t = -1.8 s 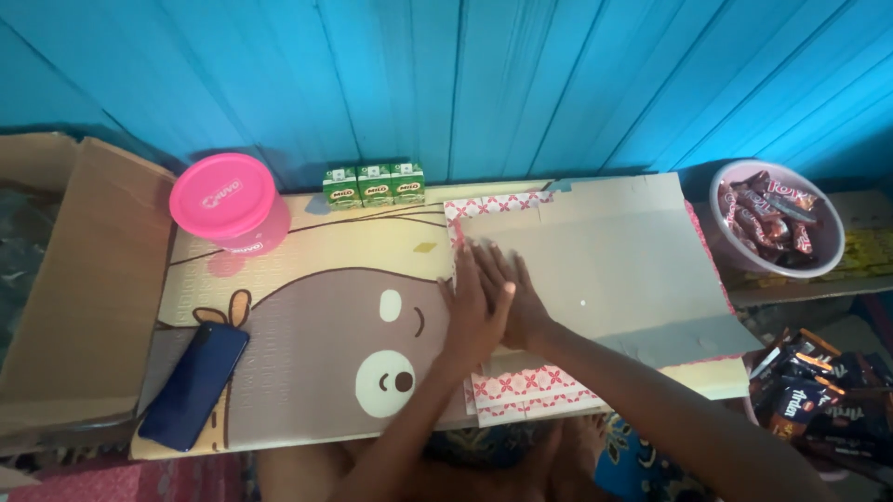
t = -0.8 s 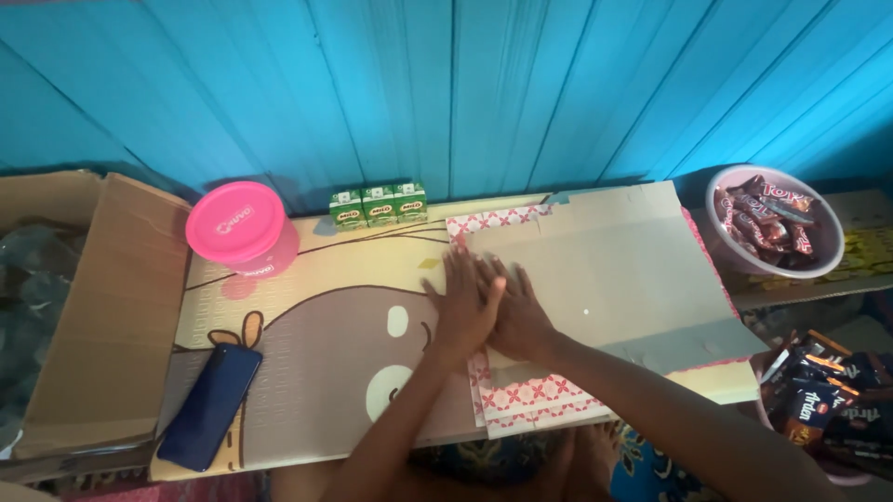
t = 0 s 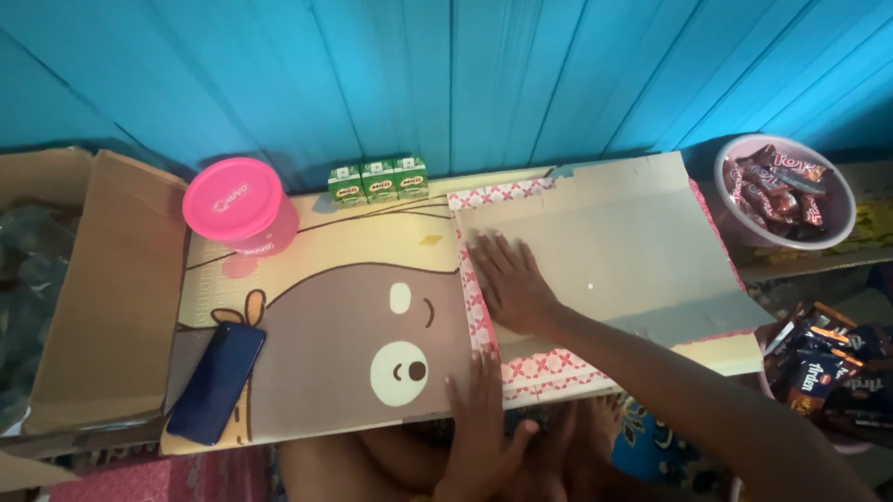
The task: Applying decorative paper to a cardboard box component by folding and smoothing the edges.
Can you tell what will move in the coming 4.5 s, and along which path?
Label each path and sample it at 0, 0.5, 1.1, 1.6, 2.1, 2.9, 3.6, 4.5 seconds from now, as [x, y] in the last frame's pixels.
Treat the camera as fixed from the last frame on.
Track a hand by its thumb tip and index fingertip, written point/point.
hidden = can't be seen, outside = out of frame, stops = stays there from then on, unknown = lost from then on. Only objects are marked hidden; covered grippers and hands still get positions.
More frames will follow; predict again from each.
flat cardboard box blank: [597, 262] [604, 275] [613, 295] [605, 311] [569, 310] [477, 340] [491, 321] [485, 296]
left hand: [538, 419]/[496, 357] [496, 295]/[467, 260] [498, 280]/[505, 255] [549, 228]/[539, 203] [487, 270]/[485, 240] [441, 458]/[392, 424] [580, 377]/[576, 351] [608, 261]/[604, 221]
right hand: [483, 286]/[475, 245] [494, 319]/[475, 279] [510, 382]/[488, 341] [540, 454]/[512, 406] [574, 481]/[552, 456] [642, 323]/[635, 312] [646, 293]/[645, 278] [633, 289]/[632, 261]

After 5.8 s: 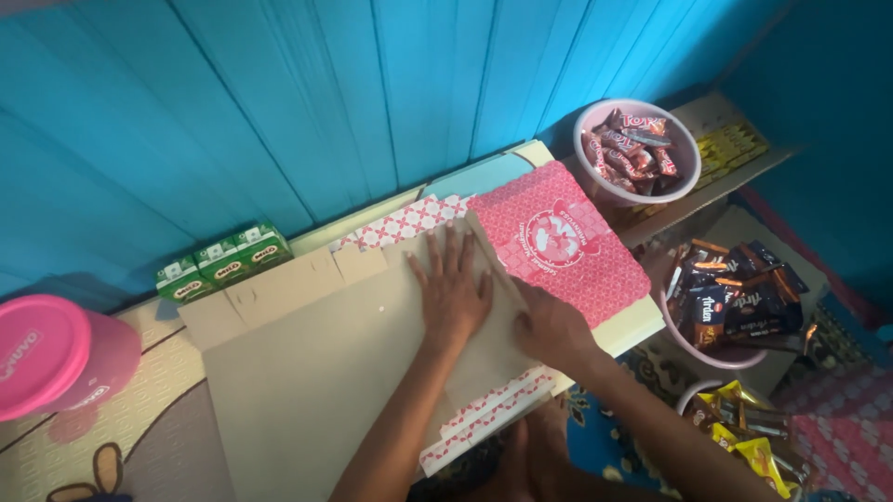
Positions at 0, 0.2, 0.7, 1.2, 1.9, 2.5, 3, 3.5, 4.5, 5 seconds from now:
flat cardboard box blank: [374, 363] [372, 362] [368, 351] [367, 353] [362, 354] [366, 356] [367, 357] [365, 354] [368, 345] [465, 365]
left hand: [487, 275]/[470, 235] [487, 277]/[471, 240] [496, 289]/[479, 247] [497, 290]/[479, 247] [506, 313]/[489, 269] [510, 314]/[490, 269] [512, 322]/[491, 270] [510, 322]/[489, 270] [472, 272]/[467, 239] [439, 228]/[455, 199]
right hand: [523, 319]/[515, 278] [522, 320]/[519, 282] [529, 321]/[522, 290] [528, 334]/[519, 296] [528, 334]/[522, 303] [527, 339]/[523, 305] [527, 343]/[519, 303] [528, 343]/[521, 306] [533, 330]/[521, 293] [544, 254]/[527, 237]

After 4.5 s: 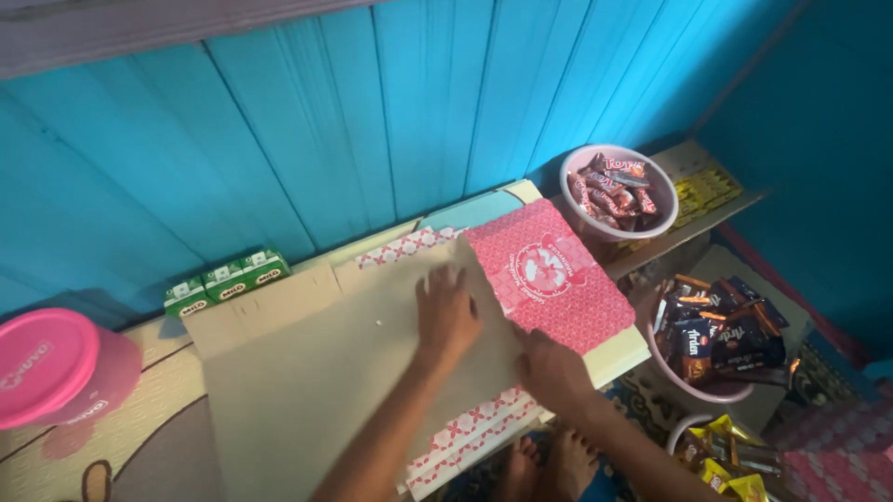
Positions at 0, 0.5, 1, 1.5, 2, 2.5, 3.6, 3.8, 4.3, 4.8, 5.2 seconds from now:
flat cardboard box blank: [366, 374] [460, 394] [461, 391] [461, 389] [457, 390] [458, 391] [461, 390] [465, 391] [466, 391] [469, 386] [473, 386]
left hand: [468, 303]/[463, 271] [436, 261]/[452, 234] [432, 261]/[440, 253] [419, 262]/[444, 257] [435, 266]/[448, 264] [445, 264]/[465, 259] [474, 276]/[483, 269] [498, 278]/[514, 271] [498, 276]/[510, 270] [505, 295]/[520, 262] [520, 384]/[498, 326]
right hand: [527, 361]/[515, 324] [536, 286]/[519, 270] [518, 273]/[509, 257] [442, 309]/[434, 270] [439, 307]/[432, 273] [457, 319]/[456, 278] [485, 325]/[486, 285] [489, 329]/[489, 289] [509, 325]/[512, 286] [517, 325]/[514, 289] [556, 276]/[551, 258]

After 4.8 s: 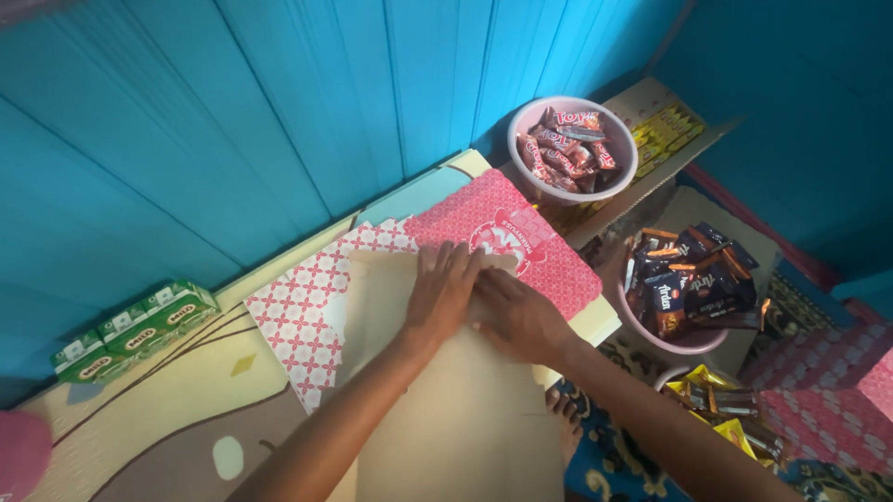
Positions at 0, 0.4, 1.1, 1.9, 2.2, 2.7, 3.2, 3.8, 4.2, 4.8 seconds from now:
flat cardboard box blank: [435, 402] [438, 402] [334, 429] [338, 417] [334, 411] stops
left hand: [466, 291]/[477, 253] [490, 391]/[458, 332] [426, 403]/[429, 362] [514, 370]/[507, 324] [505, 377]/[506, 334] [507, 377]/[503, 336] [506, 377]/[502, 345] [505, 376]/[501, 341] [504, 378]/[498, 339] [501, 378]/[500, 329]
right hand: [480, 327]/[472, 288] [518, 266]/[510, 246] [522, 340]/[512, 311] [531, 345]/[512, 320] [528, 347]/[513, 327] [512, 329]/[508, 323] [517, 332]/[514, 322] [518, 333]/[511, 322] [514, 337]/[512, 318] [511, 342]/[516, 323]

